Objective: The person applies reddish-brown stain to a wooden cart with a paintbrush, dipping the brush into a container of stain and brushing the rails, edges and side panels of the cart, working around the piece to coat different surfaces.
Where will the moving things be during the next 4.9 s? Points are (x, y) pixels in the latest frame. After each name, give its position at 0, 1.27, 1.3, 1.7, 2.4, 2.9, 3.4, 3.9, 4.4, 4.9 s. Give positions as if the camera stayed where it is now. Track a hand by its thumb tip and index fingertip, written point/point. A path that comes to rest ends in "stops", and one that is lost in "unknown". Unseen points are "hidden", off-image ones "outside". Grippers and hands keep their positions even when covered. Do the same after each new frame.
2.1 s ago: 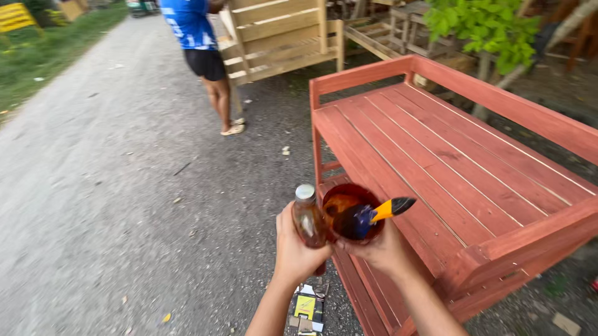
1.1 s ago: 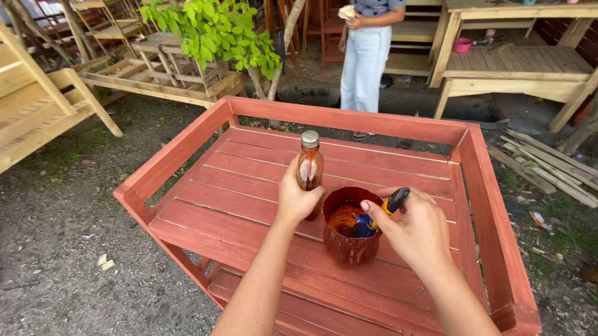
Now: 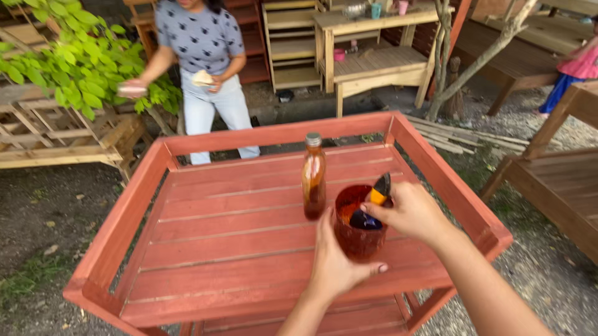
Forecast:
red-stained plastic cup: (360, 223) (391, 217) (391, 216) (390, 213) (403, 213) (393, 202) (400, 203) (411, 207) (444, 199) (452, 201)
paintbrush with yellow and black handle: (372, 203) (401, 213) (400, 213) (405, 209) (446, 199) (462, 189) (475, 187) (487, 195) (565, 188) outside
left hand: (381, 267)/(327, 209) (400, 235)/(374, 191) (399, 235)/(373, 191) (398, 234)/(368, 187) (398, 241)/(377, 190) (403, 234)/(372, 186) (405, 237)/(378, 188) (407, 242)/(384, 187) (448, 241)/(415, 184) (464, 243)/(425, 189)
right hand: (365, 210)/(376, 206) (399, 222)/(394, 208) (398, 221)/(393, 207) (402, 217)/(398, 203) (458, 186)/(451, 191) (466, 193)/(459, 183) (476, 187)/(471, 181) (477, 192)/(486, 184) (551, 184)/(555, 173) outside

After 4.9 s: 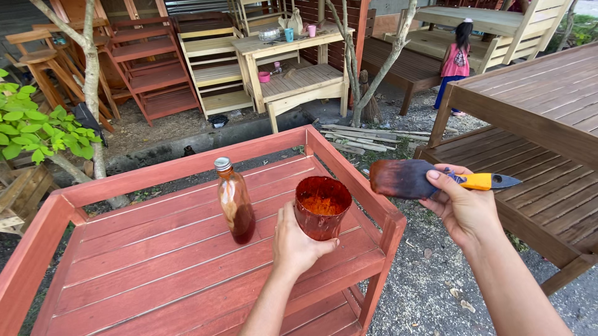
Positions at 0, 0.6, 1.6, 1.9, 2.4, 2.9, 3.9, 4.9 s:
red-stained plastic cup: (321, 208) (325, 185) (333, 181) (336, 184) (338, 173) (329, 159) (315, 155) (302, 139)
paintbrush with yellow and black handle: (441, 181) (436, 179) (431, 175) (444, 173) (420, 168) (371, 125) (366, 129) (327, 94)
left hand: (335, 242)/(300, 202) (347, 210)/(314, 185) (357, 201)/(323, 184) (362, 205)/(326, 183) (363, 189)/(329, 173) (354, 170)/(322, 163) (338, 165)/(306, 157) (323, 146)/(291, 141)
right hand: (432, 177)/(438, 169) (430, 178)/(431, 167) (429, 178)/(427, 166) (441, 176)/(440, 167) (419, 168)/(416, 157) (368, 125)/(367, 120) (363, 129)/(361, 123) (324, 92)/(324, 89)

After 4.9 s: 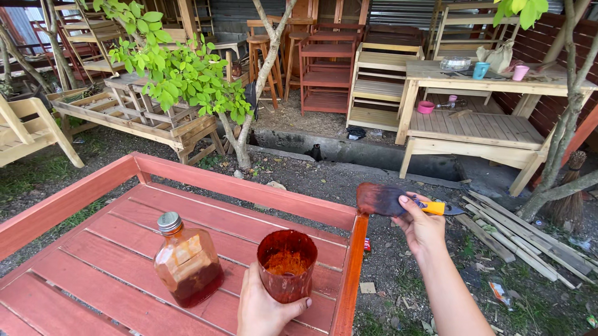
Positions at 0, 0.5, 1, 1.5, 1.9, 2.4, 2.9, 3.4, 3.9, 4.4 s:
red-stained plastic cup: (287, 265) (290, 241) (282, 258) (265, 307) outside outside outside outside outside outside
paintbrush with yellow and black handle: (408, 203) (400, 201) (401, 223) (404, 324) outside outside outside outside outside outside
left hand: (309, 300)/(271, 258) (310, 273)/(277, 234) (302, 294)/(270, 246) outside/(252, 293) outside outside outside outside outside outside
right hand: (402, 200)/(409, 193) (392, 198)/(399, 191) (395, 216)/(401, 212) (400, 319)/(405, 308) outside outside outside outside outside outside

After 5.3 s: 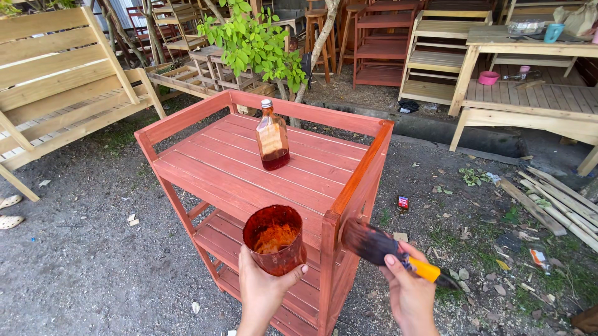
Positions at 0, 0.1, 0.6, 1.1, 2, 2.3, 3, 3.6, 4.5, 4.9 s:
red-stained plastic cup: (275, 239) (274, 238) (303, 235) (316, 231) (387, 207) (395, 216) (375, 259) (385, 228) (405, 168) (404, 171)
paintbrush with yellow and black handle: (396, 255) (399, 242) (386, 206) (391, 169) (416, 120) (413, 126) (355, 191) (384, 158) (412, 127) (404, 127)
left hand: (307, 265)/(264, 234) (307, 263)/(263, 235) (342, 247)/(292, 229) (353, 234)/(299, 228) (406, 203)/(371, 201) (412, 209)/(380, 210) (398, 243)/(349, 255) (408, 219)/(362, 222) (424, 167)/(389, 164) (423, 172)/(390, 167)
right hand: (391, 261)/(400, 247) (393, 249)/(402, 232) (384, 215)/(384, 197) (389, 175)/(387, 161) (414, 123)/(413, 114) (410, 129)/(409, 119) (355, 199)/(348, 185) (382, 163)/(379, 152) (410, 133)/(407, 123) (402, 133)/(400, 123)

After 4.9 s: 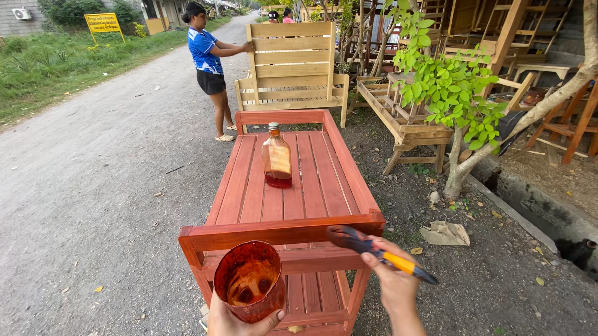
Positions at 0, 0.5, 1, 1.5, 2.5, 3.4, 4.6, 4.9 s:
red-stained plastic cup: (249, 280) (234, 285) (177, 291) (212, 285) (119, 308) (158, 299) (128, 310) (106, 314)
paintbrush with yellow and black handle: (378, 252) (433, 271) (269, 257) (382, 255) (271, 256) (314, 254) (262, 286) (235, 277)
left hand: (281, 309)/(242, 261) (264, 313)/(223, 263) (212, 313)/(169, 270) (244, 312)/(204, 266) (156, 327)/(119, 287) (191, 321)/(150, 279) (164, 330)/(119, 293) (140, 325)/(102, 297)
right hand: (367, 257)/(376, 242) (422, 273)/(435, 260) (258, 264)/(266, 247) (369, 256)/(381, 243) (263, 264)/(275, 246) (301, 257)/(312, 243) (249, 292)/(260, 275) (224, 278)/(237, 265)

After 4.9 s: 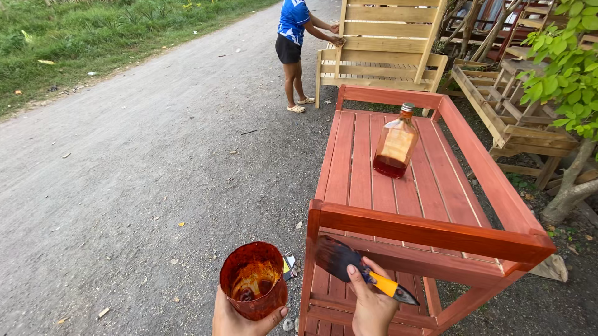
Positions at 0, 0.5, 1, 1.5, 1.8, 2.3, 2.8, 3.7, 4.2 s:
red-stained plastic cup: (253, 280) (255, 276) (256, 276) (257, 281) (247, 285) (264, 290) (316, 286) (360, 293) (358, 294)
paintbrush with yellow and black handle: (364, 272) (363, 260) (366, 261) (361, 258) (363, 298) (369, 256) (461, 283) (572, 328) (497, 298)
left hand: (286, 302)/(246, 260) (286, 298)/(250, 256) (288, 300)/(248, 256) (290, 306)/(251, 261) (280, 310)/(241, 266) (296, 318)/(257, 267) (349, 318)/(309, 265) (393, 333)/(353, 268) outside/(351, 270)
right hand: (353, 270)/(365, 259) (360, 248)/(366, 253) (359, 245)/(365, 248) (352, 247)/(361, 245) (348, 291)/(362, 280) (361, 245)/(367, 247) (454, 268)/(462, 274) (553, 324)/(568, 310) (489, 310)/(488, 286)

